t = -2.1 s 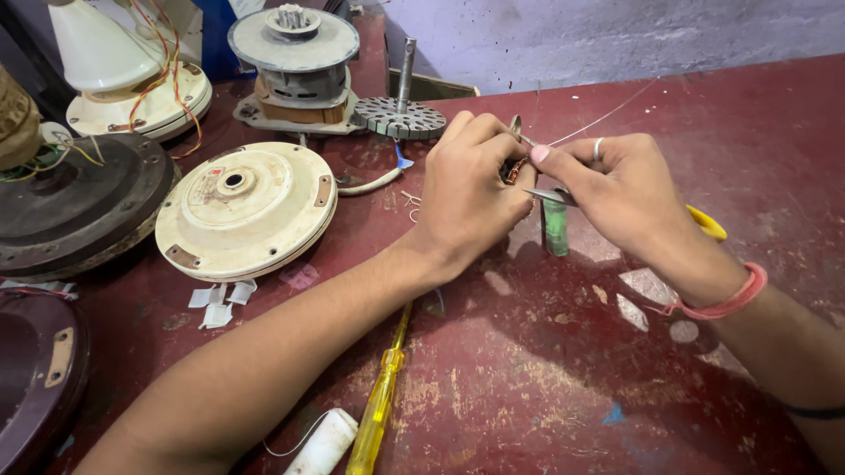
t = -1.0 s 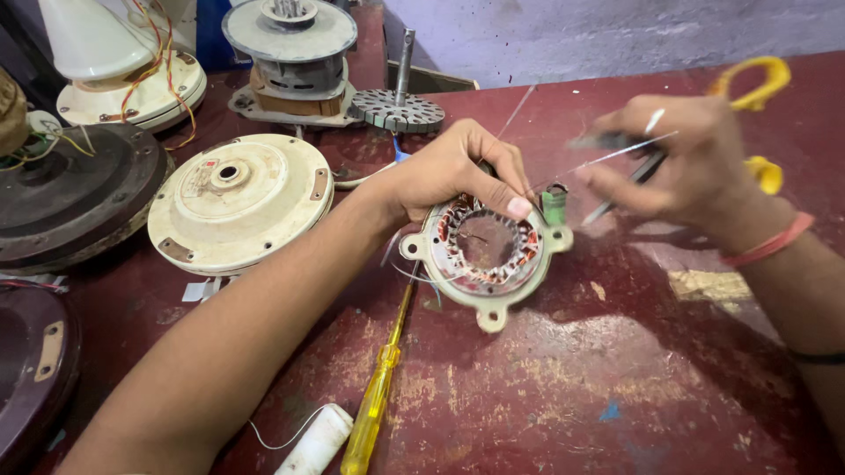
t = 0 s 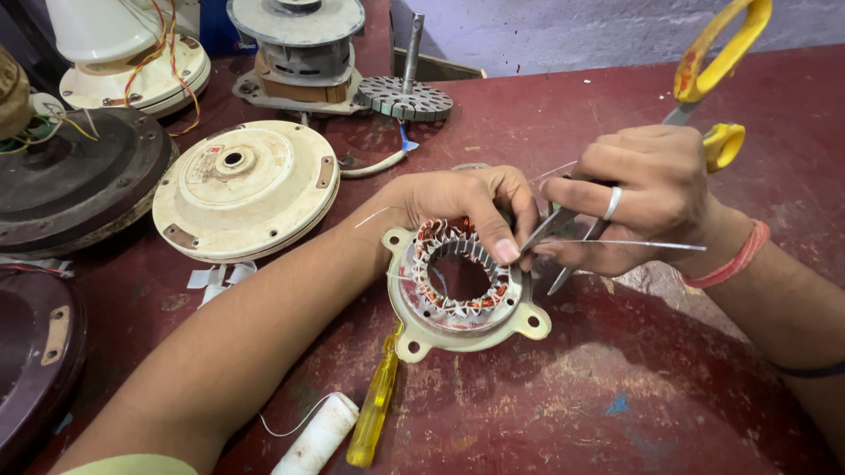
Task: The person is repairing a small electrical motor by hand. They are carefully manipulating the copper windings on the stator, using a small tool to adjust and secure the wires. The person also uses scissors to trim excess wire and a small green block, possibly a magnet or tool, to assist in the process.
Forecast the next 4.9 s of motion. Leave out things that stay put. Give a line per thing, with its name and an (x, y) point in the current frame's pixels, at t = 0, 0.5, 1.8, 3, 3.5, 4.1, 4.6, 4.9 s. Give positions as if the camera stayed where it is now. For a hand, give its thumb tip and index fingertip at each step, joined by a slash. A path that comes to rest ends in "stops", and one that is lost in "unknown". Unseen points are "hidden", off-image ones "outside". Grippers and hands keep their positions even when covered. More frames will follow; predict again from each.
motor stator with copper windings: (462, 277) (458, 262) (519, 157) (530, 167) (503, 173) (488, 244) (467, 262) (471, 260)
yellow-handled scissors: (660, 145) (650, 149) (644, 238) (792, 162) (733, 158) (667, 147) (653, 143) (656, 140)
left hand: (508, 256)/(531, 253) (499, 239)/(511, 239) (537, 149)/(530, 140) (541, 150)/(533, 145) (509, 130)/(503, 127) (524, 200)/(531, 199) (512, 234)/(526, 241) (517, 235)/(524, 241)
right hand: (536, 248)/(555, 193) (529, 238)/(578, 202) (555, 151)/(551, 142) outside/(800, 23) (656, 78)/(664, 79) (565, 208)/(580, 164) (544, 241)/(562, 192) (540, 239)/(563, 199)

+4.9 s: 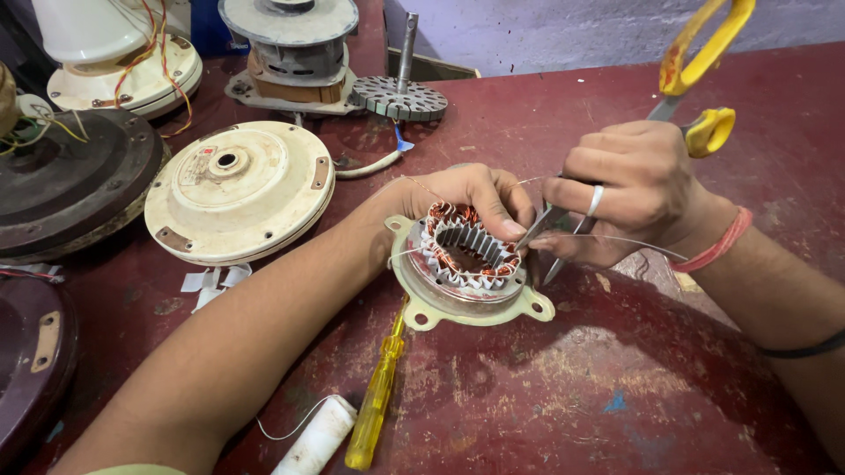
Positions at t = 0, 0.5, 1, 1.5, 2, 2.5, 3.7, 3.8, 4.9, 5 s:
motor stator with copper windings: (467, 260) (453, 242) (451, 254) (453, 256) (455, 233) (493, 214) (486, 214) stops
yellow-handled scissors: (650, 137) (806, 89) (639, 141) (624, 153) (786, 94) (687, 168) (707, 175) (712, 168) stops
left hand: (513, 234)/(520, 240) (487, 222)/(497, 224) (497, 229)/(507, 234) (499, 230)/(506, 237) (494, 201)/(505, 203) (521, 169)/(521, 172) (466, 105)/(487, 130) (455, 91)/(473, 122) (471, 207)/(426, 214) (463, 204)/(424, 205)
right hand: (536, 238)/(558, 197) (682, 166)/(687, 148) (551, 218)/(594, 183) (526, 238)/(584, 211) (748, 135)/(740, 139) (593, 134)/(610, 165) (633, 91)/(630, 119) (626, 106)/(644, 116) (643, 109)/(657, 97) (645, 112)/(652, 99)

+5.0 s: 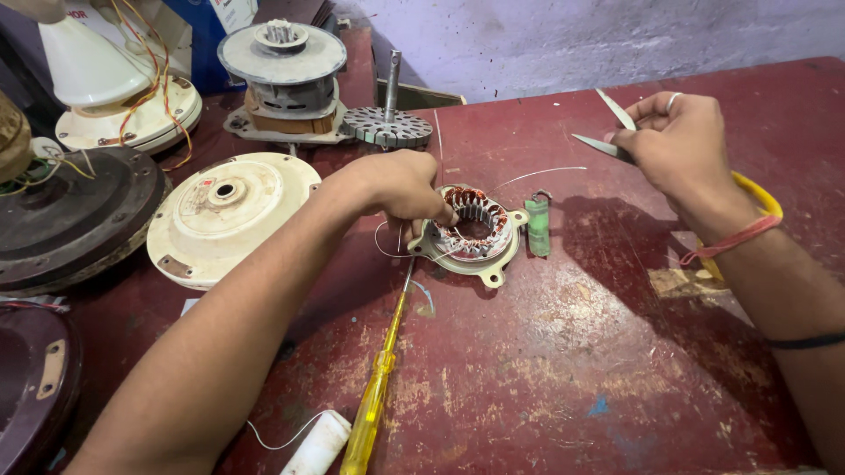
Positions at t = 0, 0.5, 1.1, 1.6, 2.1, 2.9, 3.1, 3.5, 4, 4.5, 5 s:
motor stator with copper windings: (471, 230) (480, 226) (480, 235) (478, 234) (475, 238) (493, 242) (491, 214) (494, 203) (495, 199) (496, 202) (490, 197)
yellow-handled scissors: (684, 181) (654, 192) (601, 206) (597, 206) (621, 172) (665, 173) (650, 177) (620, 165) (623, 156) (737, 109) (615, 183)
left hand: (449, 222)/(412, 224) (472, 208)/(467, 188) (492, 225)/(482, 195) (500, 209)/(499, 203) (493, 213)/(492, 208) (498, 272)/(490, 195) (459, 239)/(490, 179) (470, 227)/(501, 196) (498, 238)/(506, 204) (496, 234)/(500, 202) (490, 221)/(494, 203)
right hand: (615, 131)/(621, 119) (586, 153)/(590, 154) (518, 204)/(531, 192) (508, 194)/(524, 199) (548, 156)/(549, 163) (578, 147)/(600, 160) (557, 178)/(577, 170) (530, 212)/(545, 183) (528, 210)/(550, 185) (640, 118)/(658, 102) (514, 207)/(541, 190)

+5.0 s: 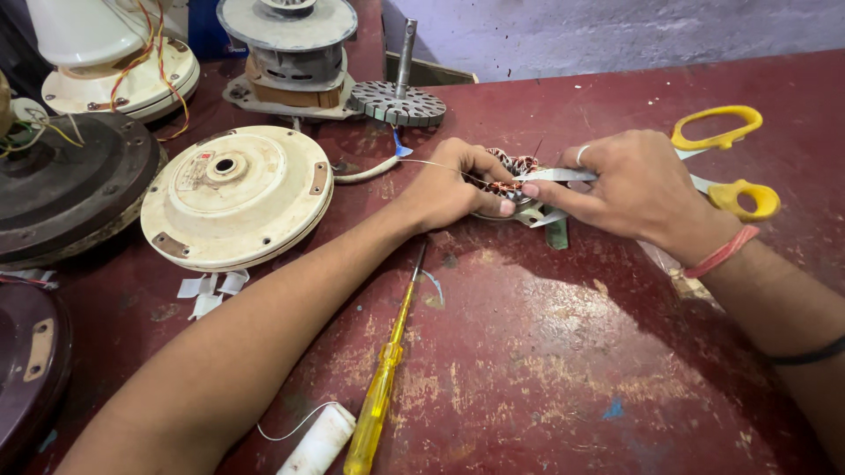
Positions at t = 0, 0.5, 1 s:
yellow-handled scissors: (647, 175) (656, 172) (657, 206)
right hand: (536, 197)/(564, 179) (539, 185)/(580, 171) (544, 164)/(583, 201)

